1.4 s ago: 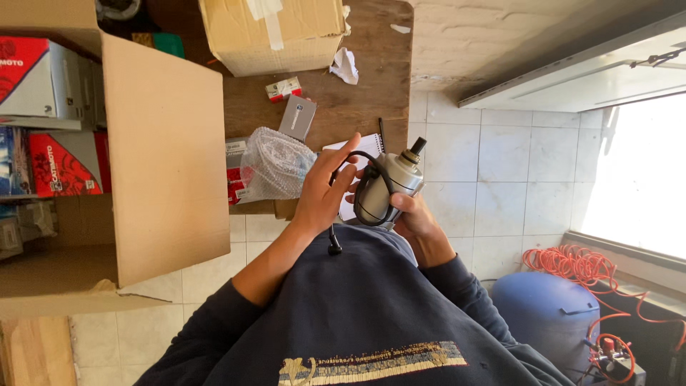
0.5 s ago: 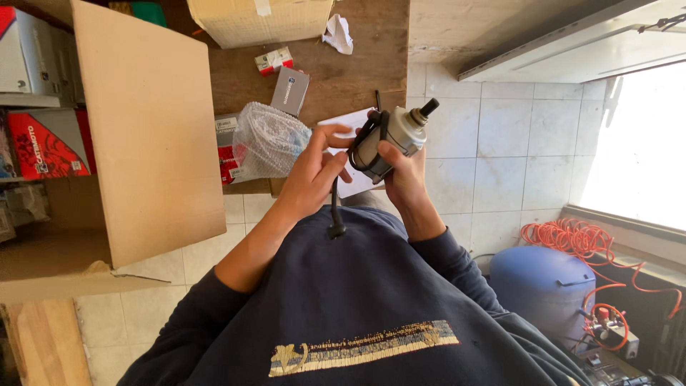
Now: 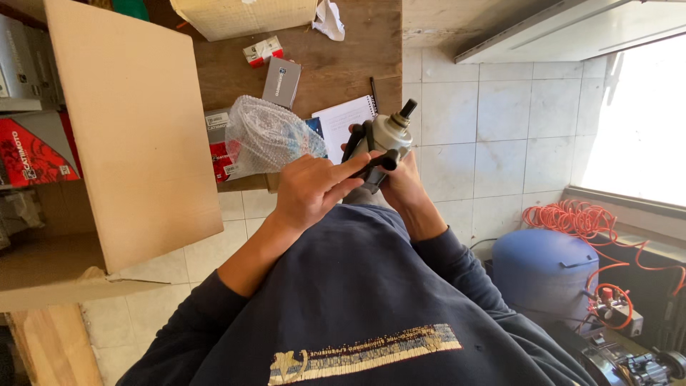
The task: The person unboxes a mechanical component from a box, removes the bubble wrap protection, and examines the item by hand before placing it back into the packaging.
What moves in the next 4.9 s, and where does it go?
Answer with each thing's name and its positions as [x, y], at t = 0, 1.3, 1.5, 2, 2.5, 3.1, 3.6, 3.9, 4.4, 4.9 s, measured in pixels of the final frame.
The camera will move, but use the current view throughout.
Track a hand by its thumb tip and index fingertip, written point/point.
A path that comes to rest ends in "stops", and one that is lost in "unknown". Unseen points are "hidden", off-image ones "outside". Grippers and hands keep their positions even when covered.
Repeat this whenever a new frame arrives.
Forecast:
silver starter motor with black cable: [382, 146] [392, 152] [367, 155] [334, 146] [329, 165] [370, 139] [392, 131] [413, 120] [421, 109] [423, 163]
clear bubble wrap bag: [270, 136] [270, 136] [270, 136] [270, 136] [270, 136] [269, 129] [299, 137] [344, 150] [370, 147] [357, 162]
left hand: [360, 177]/[368, 156] [361, 154]/[377, 140] [352, 159]/[347, 134] [354, 148]/[323, 129] [307, 152]/[311, 156] [276, 157]/[276, 137] [280, 121]/[285, 106] [311, 124]/[319, 123] [384, 188]/[375, 162] [355, 130]/[349, 119]
right hand: [363, 153]/[363, 120] [394, 193]/[387, 119] [415, 210]/[394, 116] [339, 186]/[341, 116] [327, 196]/[330, 138] [376, 151]/[369, 130] [416, 151]/[385, 127] [442, 146]/[399, 135] [441, 114]/[403, 109] [428, 187]/[416, 134]

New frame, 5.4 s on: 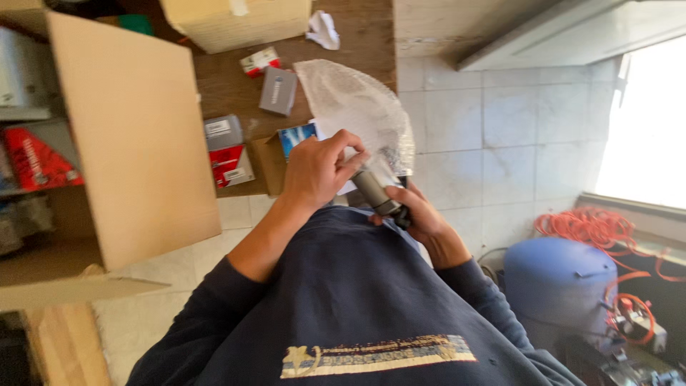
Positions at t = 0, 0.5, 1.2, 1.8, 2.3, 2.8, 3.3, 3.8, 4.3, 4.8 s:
silver starter motor with black cable: [376, 188] [363, 187] [379, 152] [380, 154] [396, 131] [392, 121] [410, 118] [404, 120] [387, 133] [404, 142]
clear bubble wrap bag: [359, 113] [325, 116] [359, 134] [370, 154] [396, 132] [405, 133] [413, 131] [410, 137] [400, 140] [400, 153]
left hand: [363, 152]/[357, 149] [339, 139]/[332, 132] [377, 192]/[374, 185] [375, 199]/[373, 198] [392, 194]/[382, 192] [390, 167]/[395, 186] [383, 154]/[386, 162] [404, 169]/[367, 143] [392, 167]/[394, 174] [359, 191]/[358, 194]
right hand: [388, 192]/[380, 179] [378, 193]/[369, 167] [387, 158]/[369, 163] [389, 148]/[373, 155] [396, 132]/[385, 137] [396, 137]/[381, 135] [413, 130]/[395, 130] [403, 144]/[386, 139] [402, 134]/[392, 138] [418, 136]/[406, 128]

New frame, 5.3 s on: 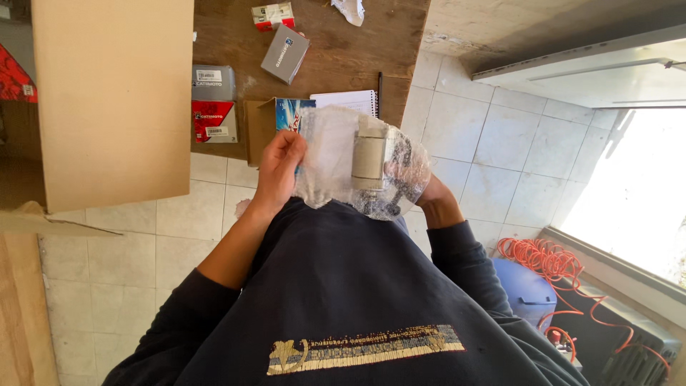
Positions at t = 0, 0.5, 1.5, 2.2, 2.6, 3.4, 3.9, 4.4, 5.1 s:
silver starter motor with black cable: [373, 159] [343, 145] [359, 123] [371, 123] [376, 131] [356, 135] stops
clear bubble wrap bag: [359, 161] [325, 129] [343, 104] [366, 117] [378, 117] [363, 135] [356, 144] [361, 149] [365, 146]
left hand: [302, 137]/[304, 150] [306, 158]/[303, 157] [341, 180]/[332, 180] [348, 180]/[349, 177] [370, 182]/[360, 176] [366, 159]/[337, 155] [338, 127]/[333, 129] [355, 140]/[334, 124] [336, 138]/[344, 134]
right hand: [389, 159]/[370, 141] [356, 147]/[347, 126] [363, 125]/[372, 106] [367, 130]/[380, 116] [356, 135]/[384, 125] [348, 151]/[365, 127] [379, 149]/[384, 134] [373, 168]/[381, 179] [392, 160]/[393, 168]

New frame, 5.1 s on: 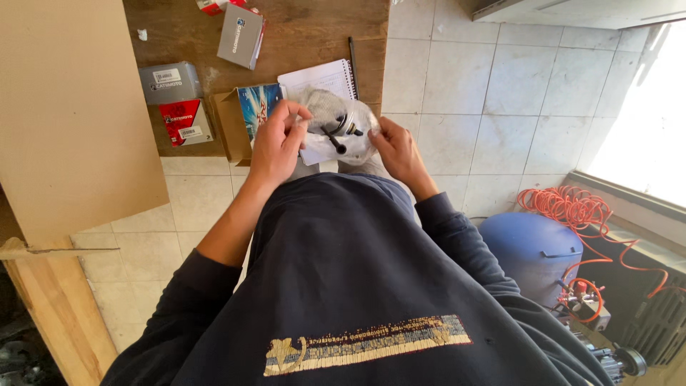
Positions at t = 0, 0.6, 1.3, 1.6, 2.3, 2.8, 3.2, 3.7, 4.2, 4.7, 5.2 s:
silver starter motor with black cable: [330, 115] [326, 111] [320, 111] [325, 116] [334, 117] [335, 124] [332, 121] [326, 118] [339, 115] [293, 131] [215, 152]
clear bubble wrap bag: [338, 125] [332, 119] [326, 117] [333, 121] [338, 125] [341, 118] [335, 118] [326, 116] [338, 115] [292, 133] [213, 153]
left hand: [301, 124]/[308, 118] [306, 129]/[314, 118] [313, 132]/[324, 122] [307, 119]/[318, 106] [321, 133]/[329, 118] [332, 112]/[323, 108] [328, 101]/[340, 79] unknown
right hand: [372, 135]/[375, 143] [324, 145]/[321, 138] [340, 138]/[344, 131] [332, 167]/[387, 109] [350, 151]/[353, 142] [357, 120]/[371, 104] [323, 134]/[335, 113] [317, 139]/[332, 106] [356, 119]/[333, 116] [296, 138]/[308, 132] [241, 126]/[254, 104]

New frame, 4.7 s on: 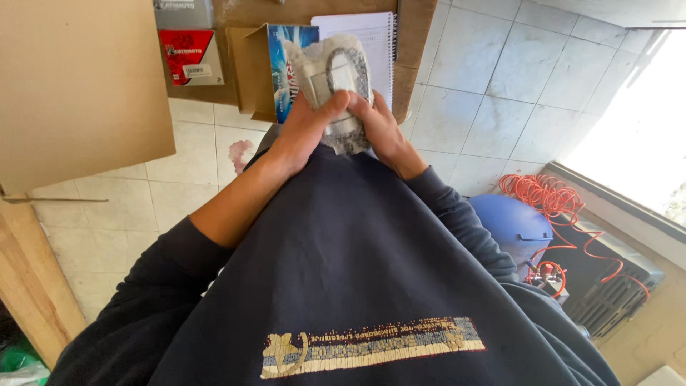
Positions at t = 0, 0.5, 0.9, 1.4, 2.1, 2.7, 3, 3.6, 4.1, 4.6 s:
silver starter motor with black cable: [336, 86] [235, 99] [226, 93] [243, 63] [282, 97] [279, 76] [303, 50] [314, 63] [317, 69] [310, 65]
clear bubble wrap bag: [333, 88] [233, 99] [224, 93] [239, 59] [281, 97] [279, 76] [303, 47] [314, 62] [319, 69] [312, 64]
blue Catimoto product box: [281, 70] [288, 68] [293, 51] [302, 59] [302, 52] [314, 51] [321, 65] [314, 60] [299, 69] [296, 67]
left hand: [356, 98]/[338, 64] [235, 92]/[234, 73] [222, 89]/[221, 68] [248, 60]/[233, 29] [306, 102]/[287, 68] [292, 100]/[263, 62] [315, 83]/[286, 26] [327, 94]/[298, 31] [318, 105]/[301, 48] [313, 93]/[307, 51]
right hand: [339, 95]/[344, 89] [274, 71]/[289, 44] [279, 81]/[307, 28] [299, 85]/[327, 36] [321, 78]/[343, 49] [350, 20]/[355, 33] [352, 44]/[357, 57] [359, 48]/[362, 55] [355, 55]/[355, 62] [350, 59]/[352, 69]

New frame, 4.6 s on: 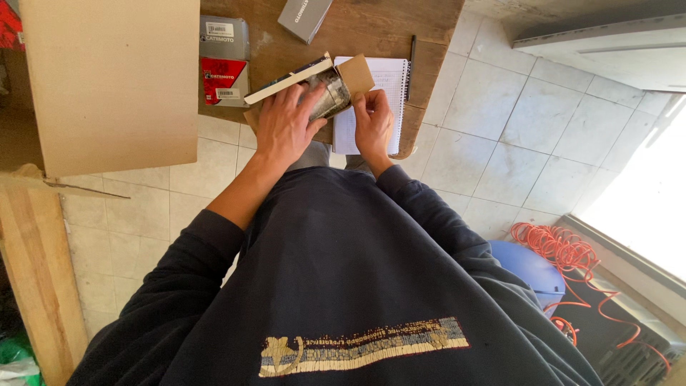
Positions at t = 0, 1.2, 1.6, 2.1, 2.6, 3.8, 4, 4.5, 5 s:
silver starter motor with black cable: [324, 96] [301, 98] [303, 100] hidden hidden hidden hidden hidden hidden
clear bubble wrap bag: [326, 96] [301, 98] [303, 100] hidden hidden hidden hidden hidden hidden
blue Catimoto product box: [313, 99] [301, 96] [302, 95] [305, 94] [303, 97] [310, 110] [313, 117] [322, 127] [350, 147]
left hand: [324, 121]/[322, 85] [255, 111]/[249, 66] [275, 94]/[241, 47] [288, 116]/[281, 91] [288, 116]/[290, 110] [258, 85]/[293, 85] [266, 77]/[291, 57] [281, 81]/[306, 61] [289, 126]/[310, 102]
right hand: [361, 95]/[363, 104] [343, 96]/[344, 86] [338, 103]/[354, 50] [338, 116]/[335, 83] [347, 115]/[334, 108] [308, 166]/[332, 92] [298, 156]/[326, 74] [304, 152]/[330, 81] [351, 202]/[364, 108]

